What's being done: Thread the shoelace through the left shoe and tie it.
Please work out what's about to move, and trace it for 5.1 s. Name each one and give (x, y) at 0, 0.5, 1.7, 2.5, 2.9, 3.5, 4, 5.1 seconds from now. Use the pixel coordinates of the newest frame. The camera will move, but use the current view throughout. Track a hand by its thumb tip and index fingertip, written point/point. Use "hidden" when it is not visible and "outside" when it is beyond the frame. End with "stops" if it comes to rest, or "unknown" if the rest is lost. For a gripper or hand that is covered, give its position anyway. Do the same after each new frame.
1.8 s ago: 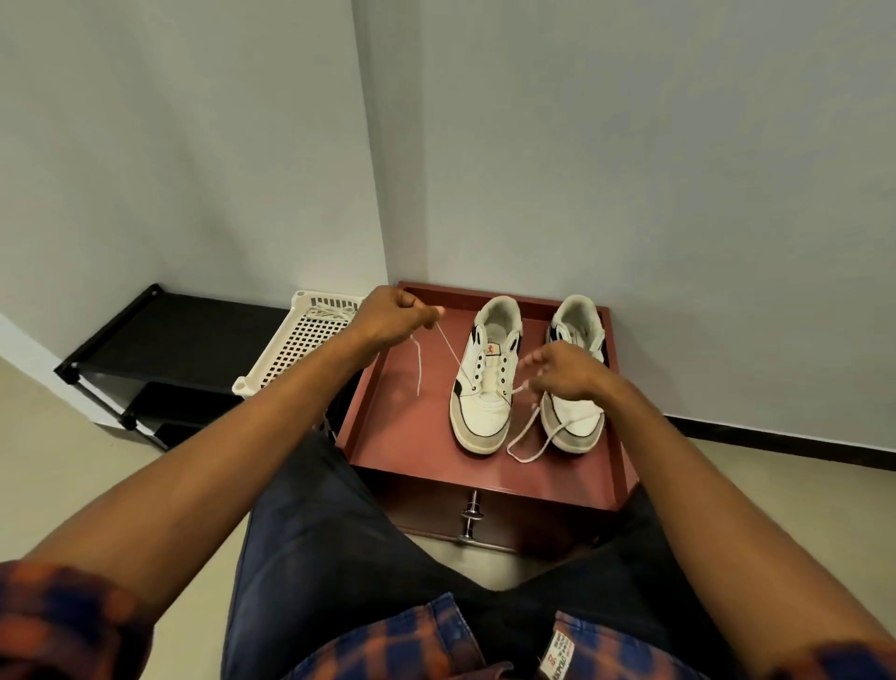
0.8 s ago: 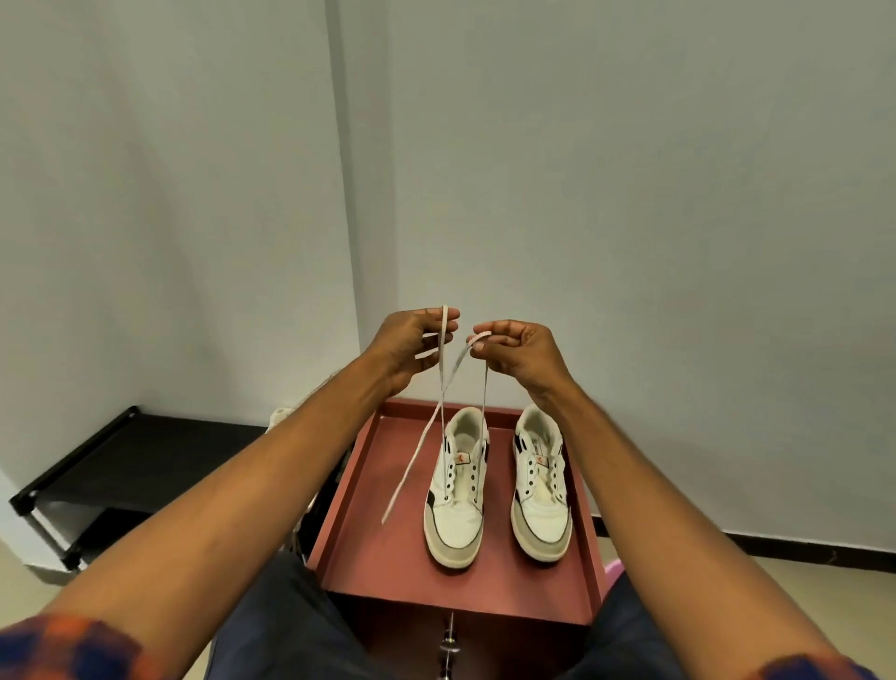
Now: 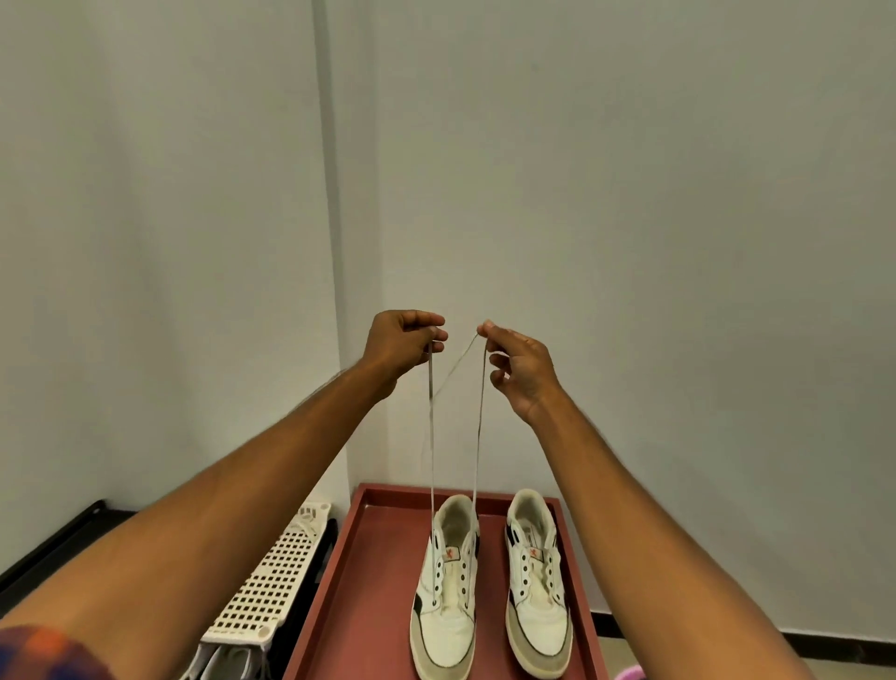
white shoelace: (433, 428) (436, 413) (417, 574) (431, 600) (426, 601) (407, 592) (444, 421) (435, 377)
left hand: (429, 329)/(440, 321) (437, 302)/(446, 295) (383, 499)/(404, 500) (425, 596)/(412, 605) (398, 601)/(397, 608) (393, 513)/(404, 508) (419, 301)/(408, 292) (444, 209)/(449, 215)
right hand: (484, 324)/(477, 333) (493, 277)/(482, 287) (494, 536)/(479, 539) (435, 599)/(439, 606) (448, 595)/(448, 594) (454, 530)/(439, 524) (482, 316)/(477, 297) (497, 235)/(492, 223)

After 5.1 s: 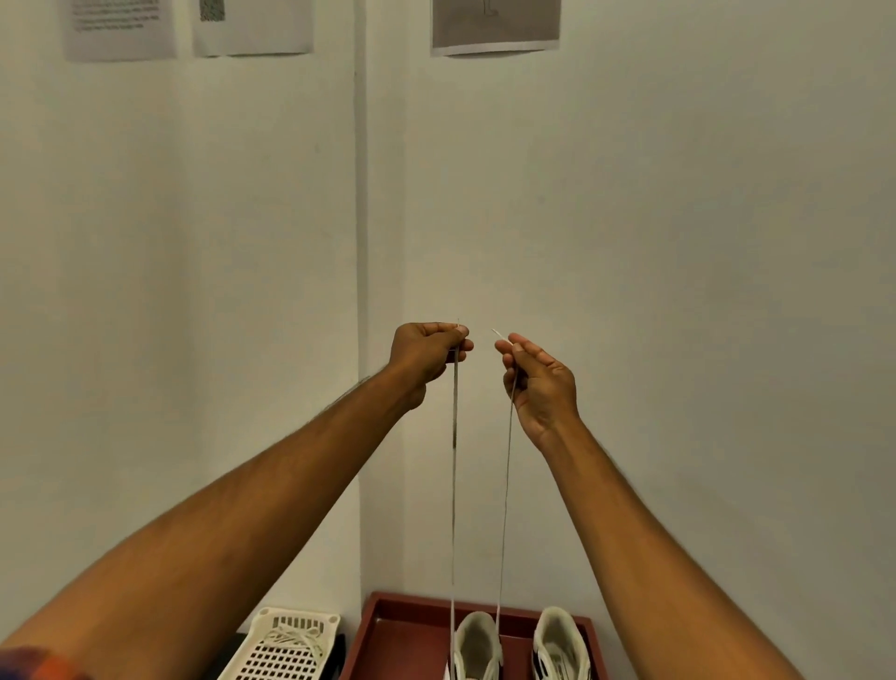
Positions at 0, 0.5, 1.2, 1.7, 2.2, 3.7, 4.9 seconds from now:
white shoelace: (454, 491) (461, 477) (473, 476) (467, 473) (460, 470) outside outside
left hand: (463, 328)/(467, 332) (470, 324)/(474, 326) (484, 320)/(495, 319) (478, 321)/(489, 319) (469, 320)/(479, 318) outside outside
right hand: (512, 350)/(507, 339) (498, 342)/(499, 330) (514, 330)/(516, 332) (503, 332)/(505, 335) (500, 331)/(504, 331) outside outside

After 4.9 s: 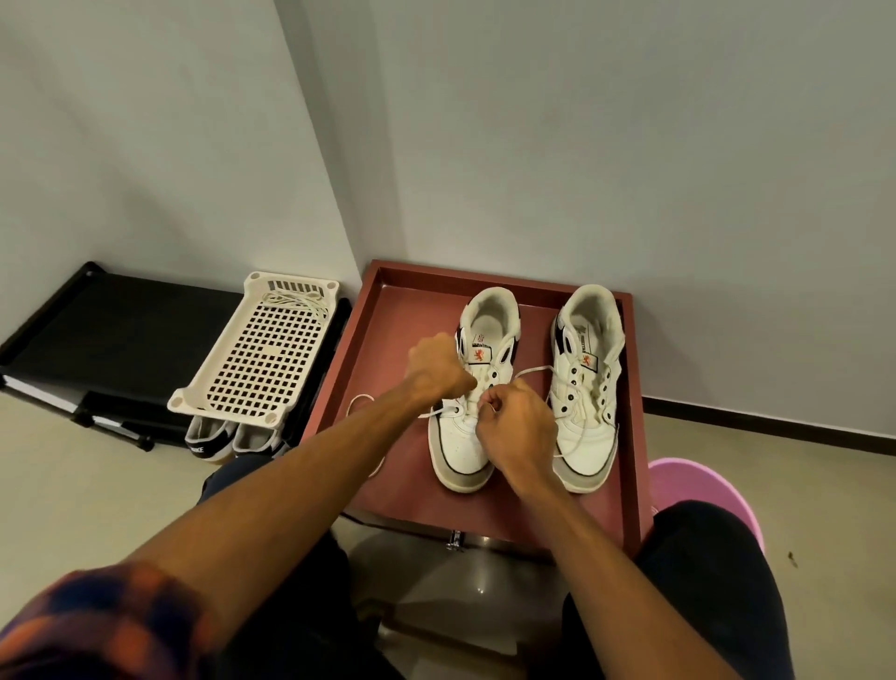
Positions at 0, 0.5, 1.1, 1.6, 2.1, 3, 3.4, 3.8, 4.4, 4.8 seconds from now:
white shoelace: (462, 407) (444, 408) (441, 408) (450, 398) (420, 398) (437, 407) stops
left hand: (470, 387)/(454, 375) (445, 390)/(457, 378) (444, 387)/(447, 387) (443, 394)/(441, 398) (348, 336)/(343, 324) (412, 388)/(424, 360) (421, 377)/(425, 370) (396, 356)/(407, 329) (442, 406)/(437, 382) (434, 364)/(436, 356)
right hand: (487, 406)/(480, 405) (476, 399)/(471, 403) (462, 396)/(459, 398) (459, 385)/(467, 407) (449, 341)/(472, 341) (466, 344)/(489, 347) stops

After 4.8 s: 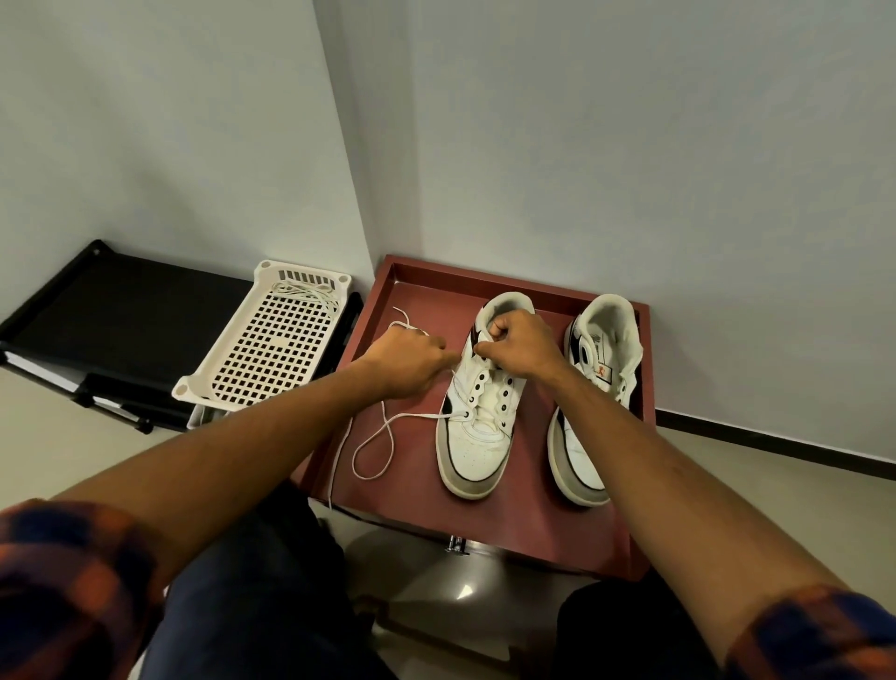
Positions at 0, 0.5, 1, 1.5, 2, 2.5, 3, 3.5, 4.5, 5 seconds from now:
white shoelace: (448, 402) (413, 413) (403, 416) (394, 422) (428, 430) (450, 443) (469, 406) (491, 414) (487, 423) (516, 401)
left hand: (447, 364)/(448, 356) (366, 449)/(372, 445) (326, 449)/(345, 440) (342, 494)/(358, 477) (427, 463)/(434, 447) (458, 457)/(463, 444) (474, 401)/(478, 397) (491, 403)/(497, 398) (492, 408)/(490, 396) (506, 393)/(494, 399)
right hand: (483, 348)/(506, 348) (457, 360)/(468, 340) (337, 512)/(316, 496) (361, 486)/(352, 491) (436, 459)/(435, 443) (465, 449)/(471, 439) (496, 377)/(519, 416) (514, 394)/(515, 408) (510, 414)/(510, 415) (607, 363)/(589, 364)

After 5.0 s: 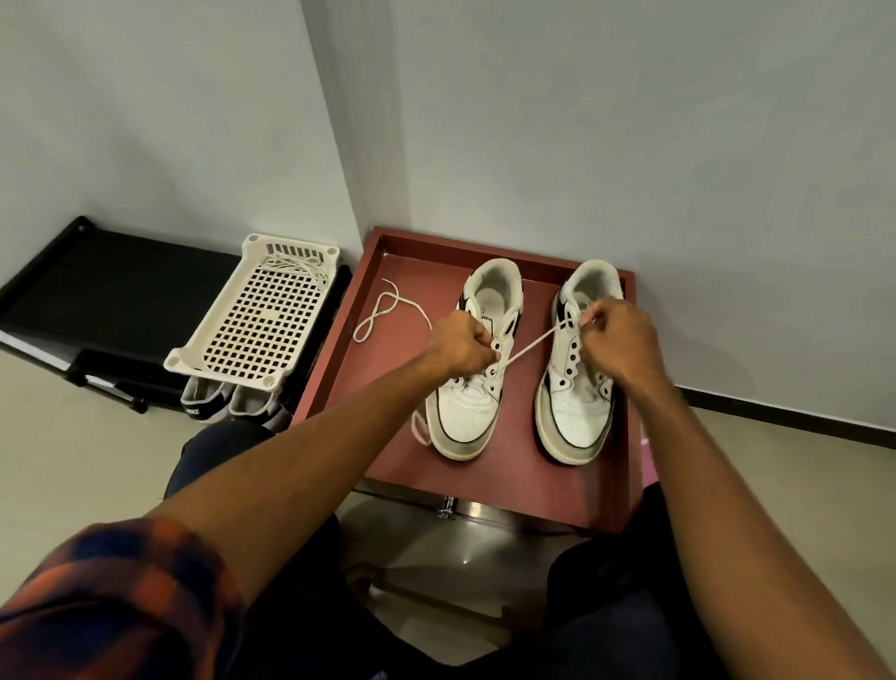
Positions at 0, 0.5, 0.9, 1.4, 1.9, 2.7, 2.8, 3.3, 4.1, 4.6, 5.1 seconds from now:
white shoelace: (504, 365) (506, 366) (512, 356) (534, 340) (504, 353) (523, 336) (527, 329) (530, 343) (442, 352) (397, 309) (421, 312)
left hand: (494, 358)/(482, 363) (494, 359)/(489, 356) (493, 360)/(486, 357) (496, 360)/(491, 356) (492, 360)/(488, 359) (489, 360)/(484, 363) (489, 360)/(484, 362) (484, 356)/(486, 358) (417, 339)/(418, 315) (403, 360)/(401, 349) (398, 357)/(399, 354)
right hand: (592, 325)/(575, 327) (526, 339)/(528, 375) (544, 318)/(540, 342) (598, 299)/(600, 325) (498, 353)/(502, 369) (580, 251)/(573, 262) (583, 225)/(581, 237) (598, 169)/(595, 184) (431, 293)/(422, 297) (399, 283)/(399, 281) (418, 197)/(419, 200)

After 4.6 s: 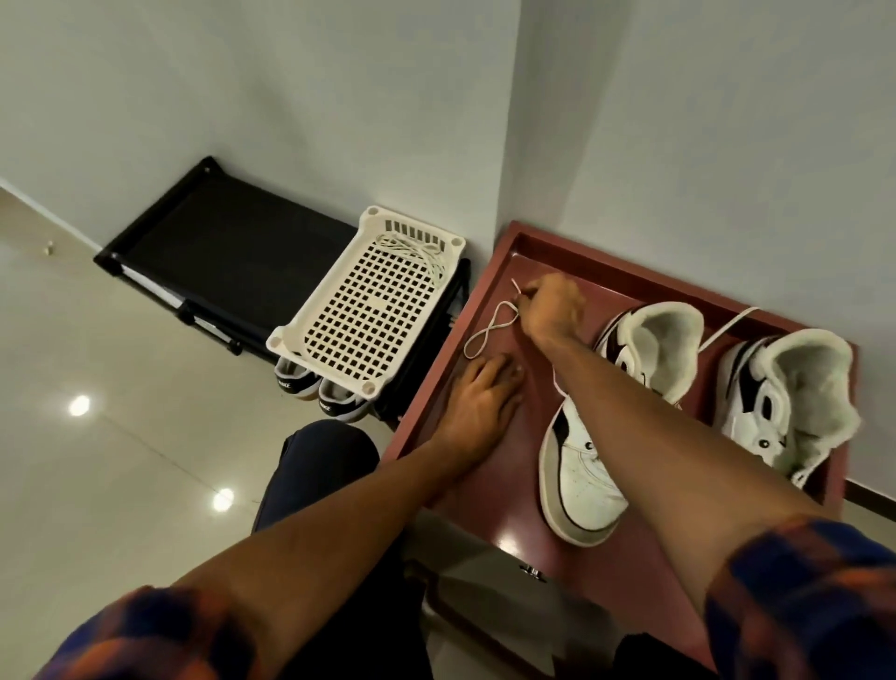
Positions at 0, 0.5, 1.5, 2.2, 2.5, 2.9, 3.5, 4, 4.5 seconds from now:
white shoelace: (512, 320) (566, 359) (647, 466) (579, 449) (596, 444) (610, 443) (619, 440) (629, 442) (652, 431)
left hand: (517, 393)/(515, 375) (514, 392)/(514, 385) (640, 399)/(641, 411) (601, 392)/(577, 425) (613, 415)/(615, 415) (634, 424)/(636, 427) (642, 425)/(644, 428) (637, 421)/(659, 413) (662, 414)/(649, 419)
right hand: (525, 294)/(524, 290) (604, 214)/(608, 222) (657, 452)/(663, 453) (655, 416)/(668, 429) (649, 414)/(665, 447) (659, 434)/(672, 447) (659, 429)/(674, 441) (651, 448)/(655, 438) (685, 444)/(678, 446)

